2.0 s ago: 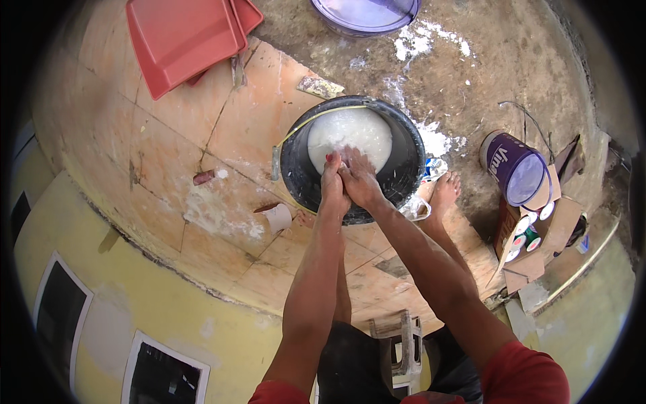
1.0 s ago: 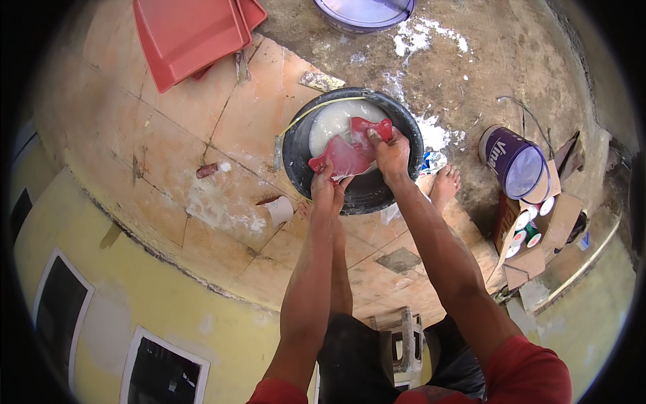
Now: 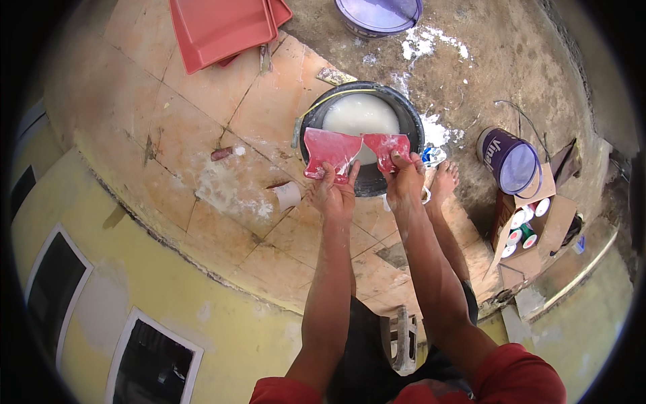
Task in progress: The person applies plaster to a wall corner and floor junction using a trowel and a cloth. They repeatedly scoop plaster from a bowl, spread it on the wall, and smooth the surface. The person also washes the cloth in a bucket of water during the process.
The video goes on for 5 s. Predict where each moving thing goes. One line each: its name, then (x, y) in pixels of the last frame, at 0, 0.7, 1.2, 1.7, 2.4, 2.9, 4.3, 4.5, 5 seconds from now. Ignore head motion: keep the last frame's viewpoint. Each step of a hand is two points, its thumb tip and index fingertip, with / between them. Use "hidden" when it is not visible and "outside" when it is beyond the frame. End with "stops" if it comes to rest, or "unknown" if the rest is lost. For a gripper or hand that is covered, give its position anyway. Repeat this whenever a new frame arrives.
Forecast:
wide red plastic scraper: (331, 153) (383, 175) (382, 181) (365, 177) (367, 195) (353, 198) (365, 206) (363, 190) (355, 129)
narrow red plastic scraper: (388, 148) (402, 179) (392, 185) (369, 181) (372, 194) (370, 202) (389, 199) (374, 171) (367, 126)
left hand: (324, 163)/(323, 152) (396, 215)/(391, 185) (383, 205)/(377, 175) (379, 207)/(375, 184) (376, 220)/(386, 200) (356, 220)/(371, 199) (352, 198)/(337, 193) (351, 184)/(345, 177) (357, 135)/(347, 137)
right hand: (397, 152)/(410, 149) (416, 163)/(392, 164) (397, 176)/(380, 186) (385, 188)/(371, 180) (390, 198)/(376, 183) (375, 216)/(372, 192) (376, 213)/(378, 201) (379, 180)/(390, 162) (364, 128)/(376, 130)

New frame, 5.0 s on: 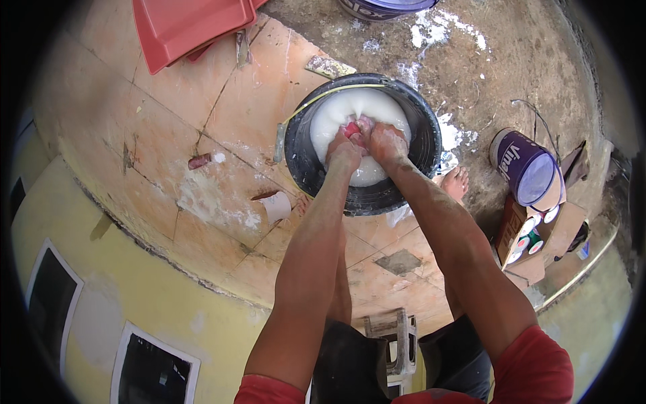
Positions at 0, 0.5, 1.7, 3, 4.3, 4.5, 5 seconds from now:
wide red plastic scraper: (350, 130) (372, 148) hidden hidden hidden hidden hidden
dark red sandpaper roll: (200, 161) (200, 161) (200, 161) (401, 165) (525, 69) stops
left hand: (353, 138)/(342, 139) (353, 145)/(344, 136) (224, 172)/(227, 172) (379, 201)/(374, 191) (367, 383)/(364, 375) (386, 375)/(379, 368) (354, 379)/(366, 374)
right hand: (362, 129)/(375, 131) (387, 135)/(388, 114) (411, 191)/(409, 183) (439, 265)/(445, 250) (530, 298)/(528, 286) (501, 310)/(493, 300) (487, 330)/(492, 310)

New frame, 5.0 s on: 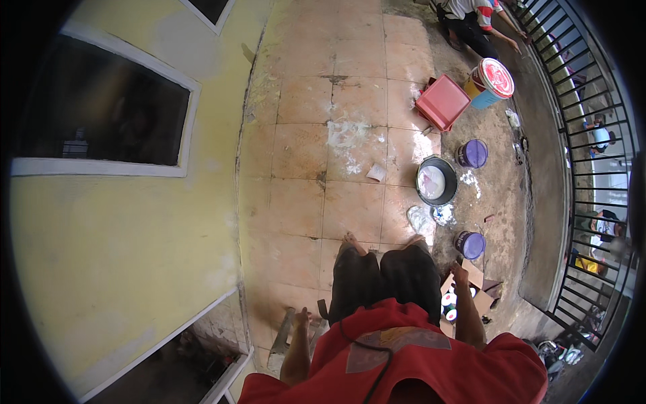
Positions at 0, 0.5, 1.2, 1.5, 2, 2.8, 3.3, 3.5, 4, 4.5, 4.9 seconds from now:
sandpaper sheet with pale backing: (376, 173) (376, 173) (376, 173) (376, 173) (360, 190) (278, 251) (284, 260) (285, 265) (289, 266) (274, 256) (277, 259)
left hand: (307, 304)/(312, 313) (319, 308)/(316, 313) (325, 255)/(320, 260) (325, 263)/(320, 267) (328, 269)/(323, 265) (274, 238)/(277, 234) (283, 246)/(282, 241) (283, 251)/(282, 248) (282, 251)/(278, 251) (279, 224)/(290, 232) (278, 246)/(283, 238)
right hand: (454, 263)/(452, 267) (404, 242)/(409, 251) (377, 215)/(393, 212) (375, 195)/(376, 192) (362, 193)/(361, 187) (288, 233)/(291, 230) (289, 240)/(293, 240) (292, 244)/(294, 248) (291, 237)/(292, 242) (269, 255)/(268, 248) (287, 247)/(293, 247)

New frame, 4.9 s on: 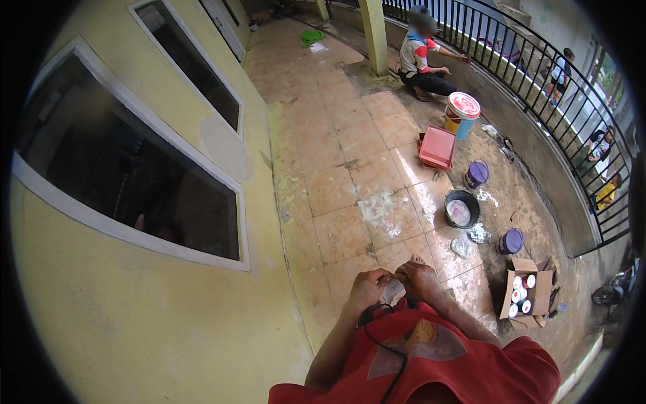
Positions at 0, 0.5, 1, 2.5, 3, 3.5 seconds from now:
sandpaper sheet with pale backing: (392, 291) (398, 294) (399, 298) (394, 293) (404, 301) (408, 309)
left hand: (391, 277)/(390, 273) (395, 283)/(394, 281) (398, 288)/(396, 287) (383, 285)/(389, 287) (401, 287)/(399, 286) (405, 297)/(401, 294)
right hand: (399, 274)/(402, 274) (400, 278)/(405, 278) (401, 282)/(405, 284) (403, 301)/(402, 292) (407, 282)/(408, 283) (407, 290)/(410, 293)

